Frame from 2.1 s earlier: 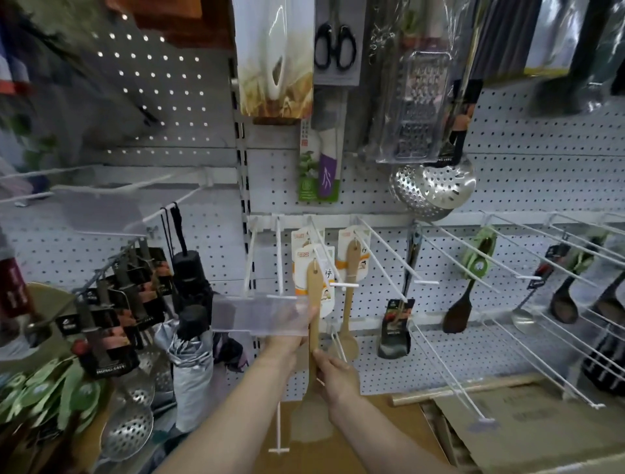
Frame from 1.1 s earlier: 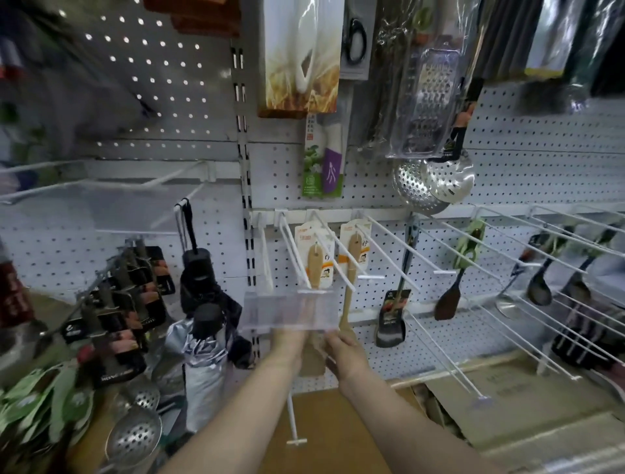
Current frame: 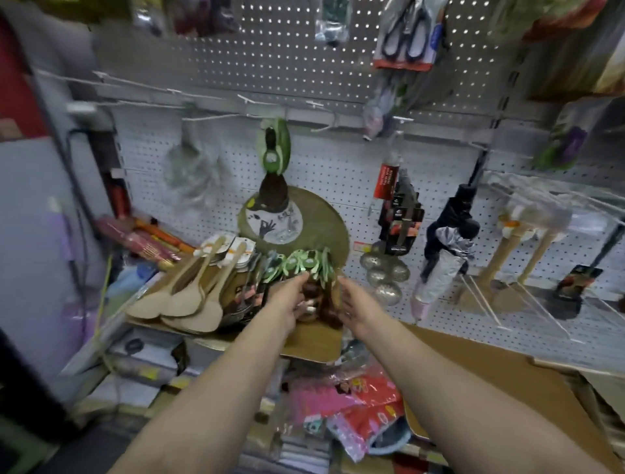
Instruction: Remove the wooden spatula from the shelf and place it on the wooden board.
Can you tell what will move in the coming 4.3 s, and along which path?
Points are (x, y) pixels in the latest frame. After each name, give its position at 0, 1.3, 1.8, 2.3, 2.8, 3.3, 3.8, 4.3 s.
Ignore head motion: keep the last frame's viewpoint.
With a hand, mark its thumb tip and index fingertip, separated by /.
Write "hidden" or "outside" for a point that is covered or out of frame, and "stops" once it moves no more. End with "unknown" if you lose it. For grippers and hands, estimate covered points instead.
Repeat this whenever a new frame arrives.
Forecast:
wooden spatula with card label: (199, 278) (191, 264) (190, 259) (224, 282) (369, 392) (602, 455) outside outside
left hand: (311, 273)/(309, 281) (216, 255)/(211, 258) (211, 252)/(211, 248) (246, 260)/(244, 255) (373, 318)/(367, 323) (580, 378)/(567, 378) outside/(623, 329) (604, 298)/(602, 306)
right hand: (339, 282)/(338, 287) (212, 261)/(202, 265) (212, 257)/(208, 266) (236, 280)/(236, 281) (364, 376)/(363, 377) (553, 436)/(546, 436) (611, 375)/(598, 373) (587, 352)/(581, 351)

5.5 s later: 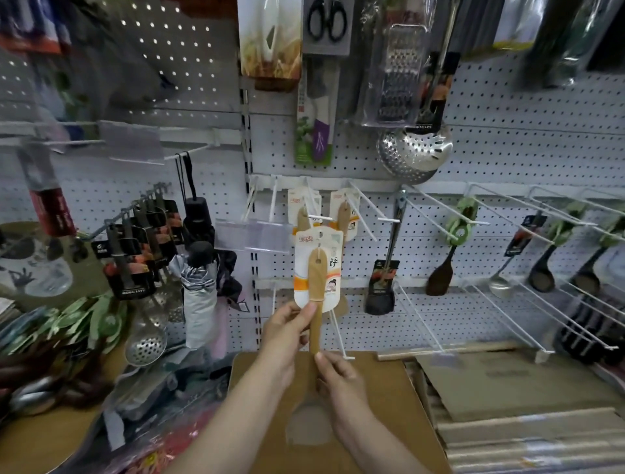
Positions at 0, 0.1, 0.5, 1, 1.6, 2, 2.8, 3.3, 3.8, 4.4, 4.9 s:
wooden spatula with card label: (314, 344) (313, 347) (315, 339) (315, 334) (312, 330) (305, 309) (304, 290) (302, 268) stops
left hand: (316, 306)/(314, 308) (314, 309)/(314, 311) (318, 300)/(314, 299) (315, 268)/(313, 263) (311, 257)/(307, 255) (307, 238)/(308, 239) unknown
right hand: (313, 360)/(311, 357) (309, 361)/(309, 359) (312, 355)/(311, 352) (311, 351)/(310, 349) (307, 342)/(307, 341) (301, 313)/(301, 314) (301, 292)/(301, 292) (263, 319)/(270, 320) outside/(29, 414) outside outside

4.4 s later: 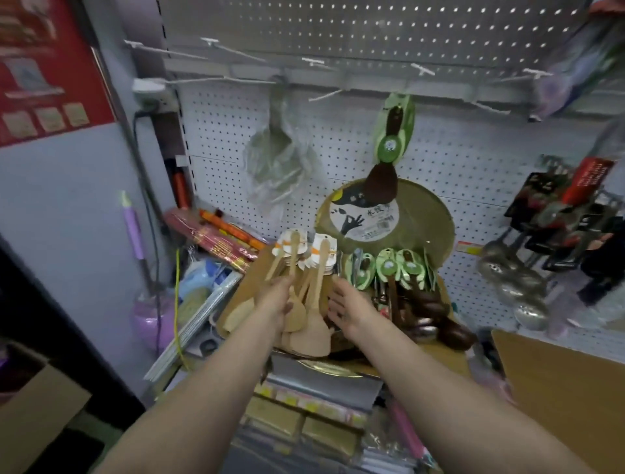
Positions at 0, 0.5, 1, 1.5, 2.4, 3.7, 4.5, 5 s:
wooden spatula with card label: (292, 283) (292, 283) (290, 286) (305, 312) outside outside outside outside
left hand: (297, 274)/(294, 281) (287, 252)/(287, 266) (290, 242)/(296, 251) (303, 250)/(300, 250) outside outside outside outside
right hand: (331, 278)/(326, 285) (297, 261)/(292, 270) (289, 272)/(284, 275) (303, 296)/(300, 295) outside outside outside outside

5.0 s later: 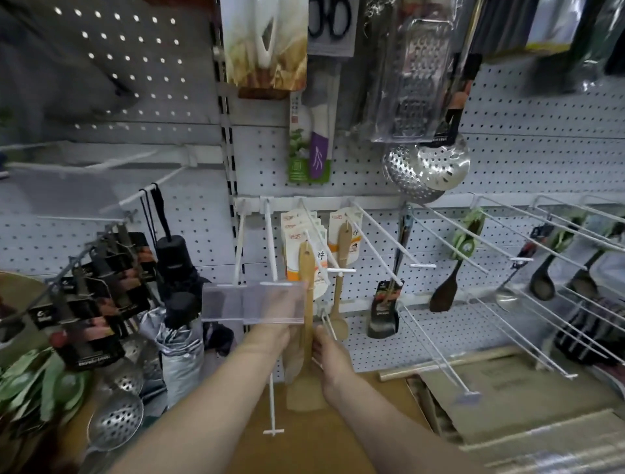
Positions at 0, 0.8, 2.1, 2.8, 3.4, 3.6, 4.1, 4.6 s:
wooden spatula with card label: (308, 327) (301, 310) stops
left hand: (309, 283)/(308, 288) (262, 404)/(255, 401) outside outside outside outside outside outside
right hand: (314, 327)/(303, 336) (290, 415)/(288, 411) outside outside outside outside outside outside

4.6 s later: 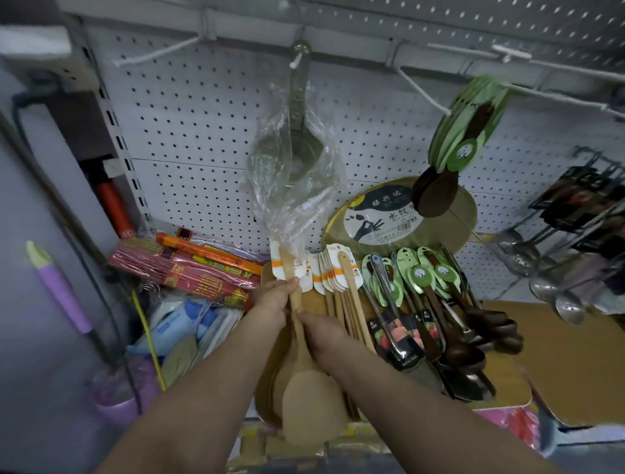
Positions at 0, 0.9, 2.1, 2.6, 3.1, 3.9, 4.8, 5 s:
wooden spatula with card label: (301, 342) outside outside outside outside outside (624, 258) (624, 258)
left hand: (300, 282)/(293, 285) outside outside outside outside outside outside outside
right hand: (292, 314)/(289, 321) outside outside outside outside outside outside outside

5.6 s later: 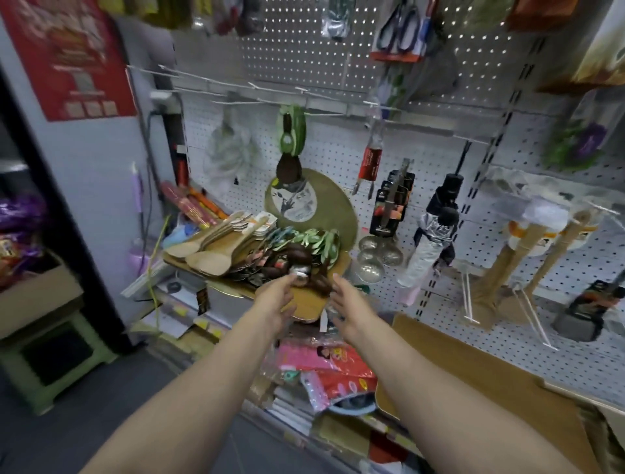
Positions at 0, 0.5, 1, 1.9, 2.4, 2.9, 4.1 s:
wooden spatula with card label: (202, 237) (202, 237) (202, 237) (202, 237) (212, 245) (209, 241) (274, 311)
left hand: (299, 276)/(296, 281) (199, 248)/(198, 253) (189, 222)/(189, 228) (218, 215)/(215, 217) (236, 224)/(230, 230) (229, 220)/(223, 223) (309, 262)/(302, 262)
right hand: (331, 276)/(329, 284) (225, 245)/(231, 257) (207, 221)/(217, 232) (207, 223)/(206, 226) (213, 224)/(214, 234) (211, 224)/(214, 234) (278, 301)/(271, 305)

